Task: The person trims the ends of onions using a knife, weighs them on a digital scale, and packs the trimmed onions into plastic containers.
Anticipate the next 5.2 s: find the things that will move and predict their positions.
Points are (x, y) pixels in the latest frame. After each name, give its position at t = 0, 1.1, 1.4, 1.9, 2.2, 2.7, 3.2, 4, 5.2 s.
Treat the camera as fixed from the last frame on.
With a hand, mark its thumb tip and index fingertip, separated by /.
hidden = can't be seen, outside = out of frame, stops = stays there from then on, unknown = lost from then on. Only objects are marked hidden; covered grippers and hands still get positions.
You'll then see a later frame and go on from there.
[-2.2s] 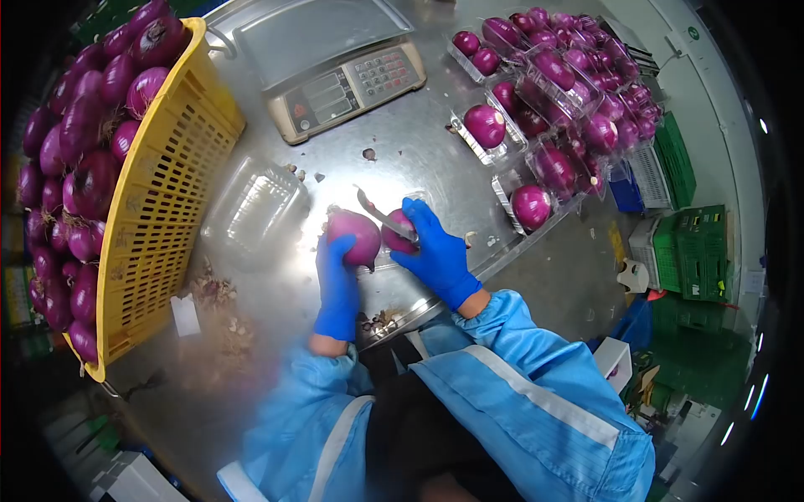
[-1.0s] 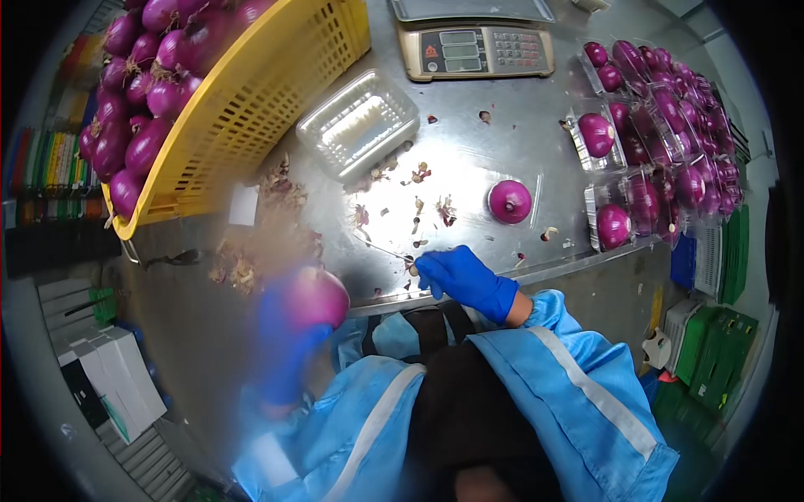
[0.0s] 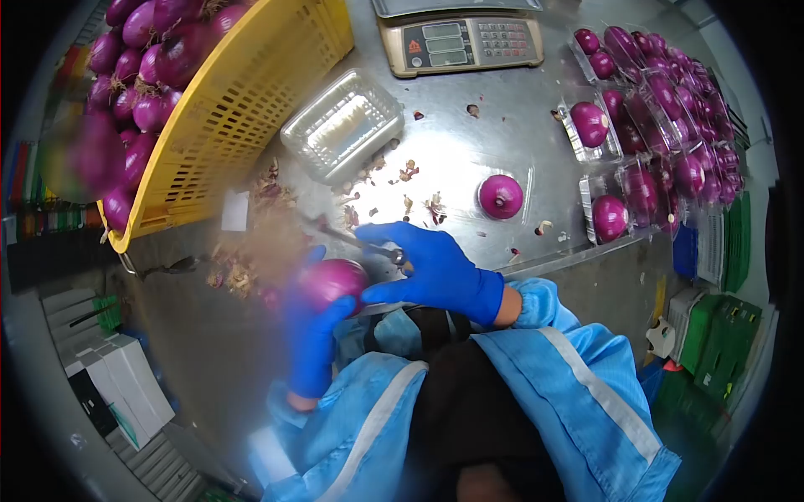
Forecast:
curved knife: (364, 245) (529, 207) (598, 182) (734, 152) (721, 130) (719, 139) (663, 129) (526, 138) (391, 244)
red onion: (334, 287) (465, 180) (517, 142) (715, 83) (718, 90) hidden hidden hidden hidden
red onion: (500, 196) (507, 196) (560, 175) (729, 118) (726, 113) hidden hidden hidden hidden
clear plastic container: (505, 193) (496, 190) (560, 161) (719, 102) (720, 103) hidden hidden hidden hidden
clear plastic container: hidden hidden hidden hidden hidden hidden hidden (476, 167) (513, 176)
left hand: (343, 293)/(315, 258) (439, 203)/(429, 165) (476, 155)/(469, 122) (572, 143)/(571, 137) (565, 131)/(554, 125) (440, 127)/(431, 102) (350, 155)/(351, 141) (452, 206)/(462, 192) (310, 290)/(254, 165)
right hand: (369, 292)/(369, 242) (517, 216)/(520, 208) (581, 199)/(579, 190) (732, 138)/(731, 138) (728, 122)/(727, 124) (728, 126)/(724, 127) (662, 130)/(649, 118) (516, 160)/(520, 134) (421, 266)/(423, 222)

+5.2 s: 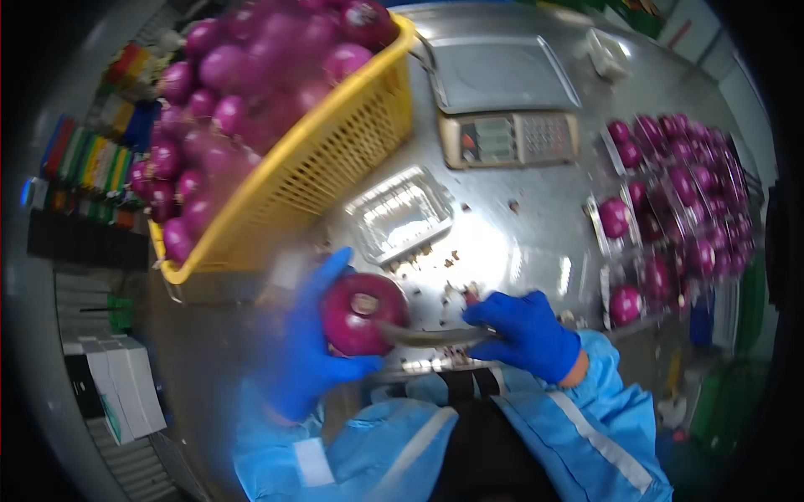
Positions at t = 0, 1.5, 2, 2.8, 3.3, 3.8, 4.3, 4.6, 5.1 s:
curved knife: (446, 335) (436, 345) (464, 327) (572, 256) (579, 272) (480, 305) (424, 372) (459, 338) (421, 377)
red onion: (363, 315) (396, 346) (369, 355) (564, 271) stops
red onion: hidden hidden hidden (206, 208) (206, 208) (182, 206) (419, 375) (401, 368) (398, 353)
left hand: (382, 365)/(345, 259) (377, 341)/(416, 330) (345, 354)/(378, 338) (534, 317)/(533, 289) (209, 214)/(158, 205) (211, 214)/(148, 194) (415, 427)/(422, 325) (412, 405)/(395, 326) (421, 374)/(398, 332)
right hand: (467, 354)/(472, 320) (452, 360)/(466, 335) (477, 346)/(475, 334) (564, 293)/(579, 248) (562, 288)/(573, 254) (482, 327)/(482, 298) (452, 382)/(466, 349) (479, 349)/(486, 340) (443, 386)/(458, 358)

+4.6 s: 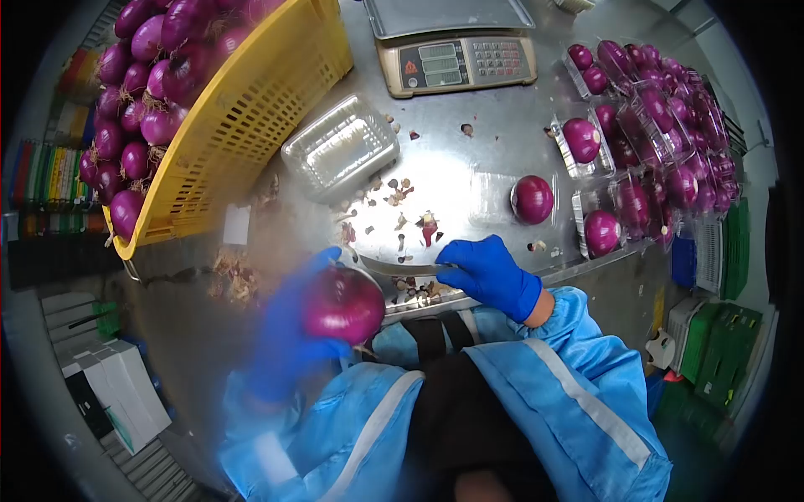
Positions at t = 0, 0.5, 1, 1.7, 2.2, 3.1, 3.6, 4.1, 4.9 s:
curved knife: (408, 269) (369, 317) (404, 262) (380, 310) (573, 228) (668, 200) (720, 154) (701, 157) (474, 165)
red onion: (531, 198) (531, 198) (531, 198) (531, 198) (531, 198) (637, 173) (723, 129) hidden hidden
red onion: (342, 307) (341, 291) (320, 307) (367, 289) (494, 214) (594, 141) (711, 99) hidden hidden
clear plastic container: (513, 198) (513, 198) (513, 198) (513, 198) (513, 198) (601, 164) (713, 116) hidden hidden
left hand: (353, 349)/(329, 258) (363, 311)/(337, 267) (274, 306)/(328, 286) (394, 321)/(346, 263) (494, 241)/(513, 182) (626, 169)/(583, 106) (552, 185)/(560, 178) (462, 138)/(448, 116) (345, 175)/(342, 165)
right hand: (433, 279)/(441, 270) (395, 325)/(408, 292) (416, 285)/(424, 273) (378, 326)/(379, 303) (552, 243)/(579, 220) (643, 208)/(647, 210) (718, 142)/(718, 140) (714, 138)/(709, 136) (476, 207)/(470, 190)

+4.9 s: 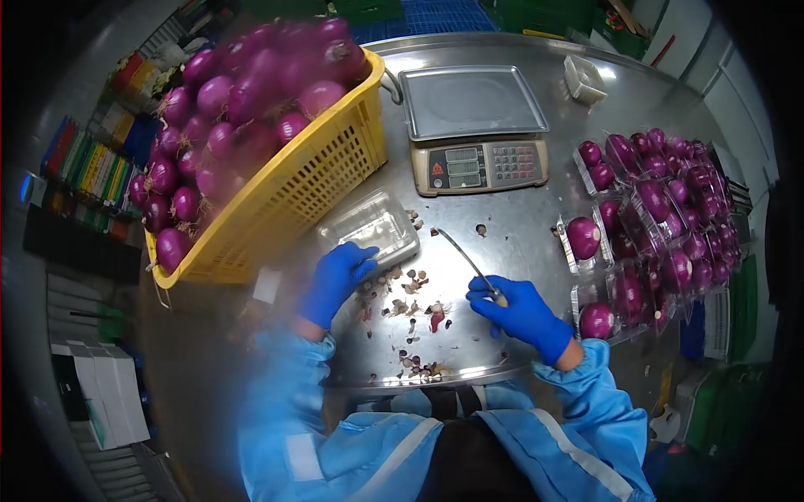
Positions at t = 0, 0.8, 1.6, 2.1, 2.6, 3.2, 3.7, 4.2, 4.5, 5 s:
curved knife: (477, 270) (545, 284) (436, 310) (425, 335) (396, 366) (429, 351) (517, 297) (535, 276) (550, 301) (394, 362)
red onion: hidden hidden (327, 262) (374, 355) (368, 351) (340, 365) (493, 324) (528, 300) (493, 298) (493, 298)
red onion: (173, 248) (173, 248) (173, 248) (173, 248) (173, 248) (173, 248) (173, 248) (172, 237) (158, 243) (376, 362)
clear plastic container: (368, 233) (504, 300) stops
left hand: (371, 264)/(370, 255) (259, 181)/(216, 154) (343, 291)/(311, 213) (383, 383)/(376, 315) (335, 339)/(376, 331) (306, 350)/(365, 345) (433, 350)/(434, 318) (175, 244)/(165, 218) (148, 239)/(138, 222) (368, 371)/(377, 325)
right hand: (474, 305)/(473, 290) (541, 308)/(556, 299) (452, 335)/(458, 307) (440, 346)/(447, 335) (417, 376)/(426, 355) (435, 370)/(442, 365) (489, 340)/(504, 294) (521, 313)/(543, 281) (530, 310)/(553, 283) (421, 376)/(435, 356)

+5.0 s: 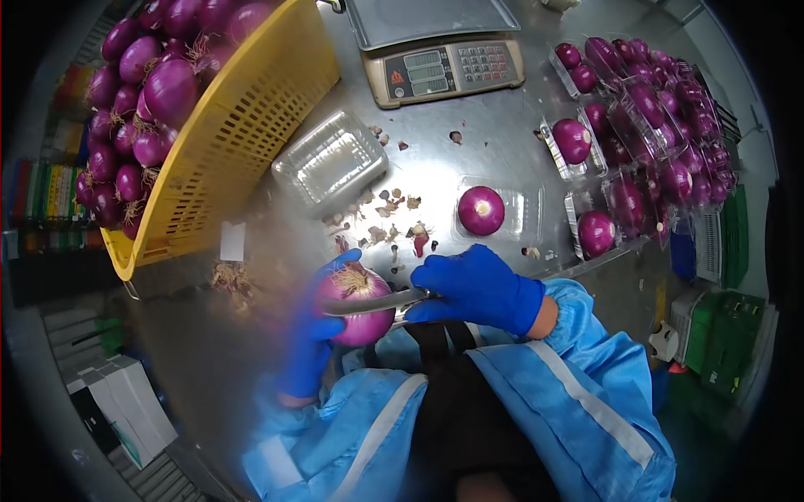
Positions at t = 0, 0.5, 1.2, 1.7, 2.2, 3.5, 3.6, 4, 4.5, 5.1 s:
curved knife: (377, 302) (402, 268) (401, 282) (407, 254) (472, 254) (485, 222) (485, 209) (518, 185) (555, 194) (612, 200)
red onion: (481, 210) (481, 210) (481, 210) (481, 210) (481, 210) (482, 209) (486, 212) (517, 208) (525, 210) (555, 183)
red onion: (356, 307) (324, 319) (348, 316) (382, 291) (364, 175) (406, 17) (402, 18) (436, 60) (496, 198) (536, 166)
clear plastic container: (499, 212) (499, 212) (499, 212) (499, 212) (499, 212) (499, 212) (499, 212) (499, 212) (497, 216) (516, 184)
left hand: (344, 323)/(350, 261) (300, 319)/(303, 274) (299, 308)/(358, 291) (349, 296)/(369, 263) (361, 189)/(336, 149) (411, 32)/outside (408, 37)/outside (446, 75)/(413, 42) (495, 216)/(469, 176) (525, 168)/(508, 137)
right hand: (413, 316)/(425, 288) (430, 287)/(425, 285) (419, 301)/(431, 284) (410, 282)/(414, 258) (457, 266)/(458, 237) (483, 235)/(486, 201) (499, 230)/(503, 198) (518, 213)/(540, 180) (540, 218)/(562, 198) (584, 210)/(588, 206)

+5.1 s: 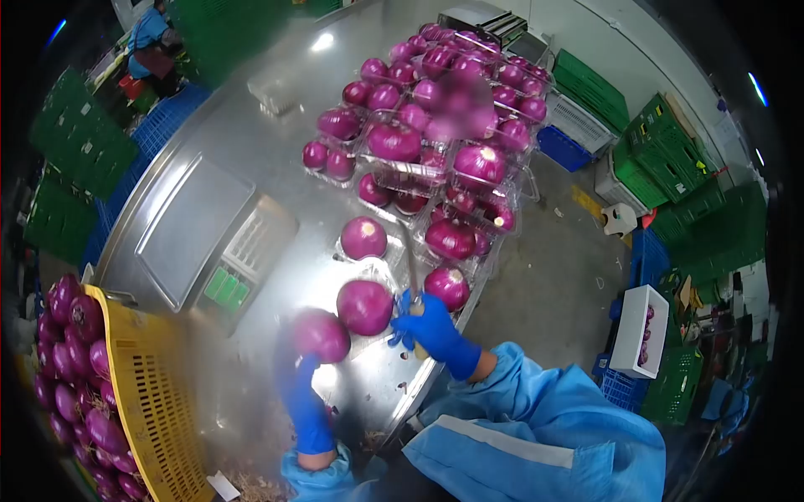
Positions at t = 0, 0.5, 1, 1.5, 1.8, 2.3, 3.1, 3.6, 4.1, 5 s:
curved knife: (413, 282) (487, 109) (456, 138) (406, 186) (312, 337) (356, 304) (285, 481) (323, 475) outside outside
red onion: (364, 306) (460, 81) hidden hidden hidden hidden hidden hidden hidden hidden
red onion: (320, 336) (414, 74) hidden hidden hidden hidden hidden hidden hidden hidden
clear plastic container: (344, 326) (434, 94) hidden hidden hidden hidden hidden hidden hidden hidden
clear plastic container: hidden hidden hidden (219, 411) (273, 426) (341, 366) stops
red onion: (107, 429) (107, 429) (107, 429) (107, 429) (107, 429) (107, 429) (248, 490) (318, 501) outside (313, 487)
left hand: (309, 353)/(288, 330) (369, 347)/(357, 317) (253, 431)/(228, 418) (243, 438)/(230, 427) (273, 445)/(276, 438) (194, 482)/(163, 475) outside/(213, 480) outside/(285, 484) outside/(297, 491) outside/(301, 479)
right hand: (393, 320)/(396, 310) (482, 90)/(478, 91) (471, 84)/(470, 90) (380, 202)/(376, 178) (323, 377)/(313, 344) (373, 327)/(363, 293) (308, 486)/(296, 468) (336, 477)/(339, 458) (349, 499)/(344, 478) (348, 496)/(338, 472)

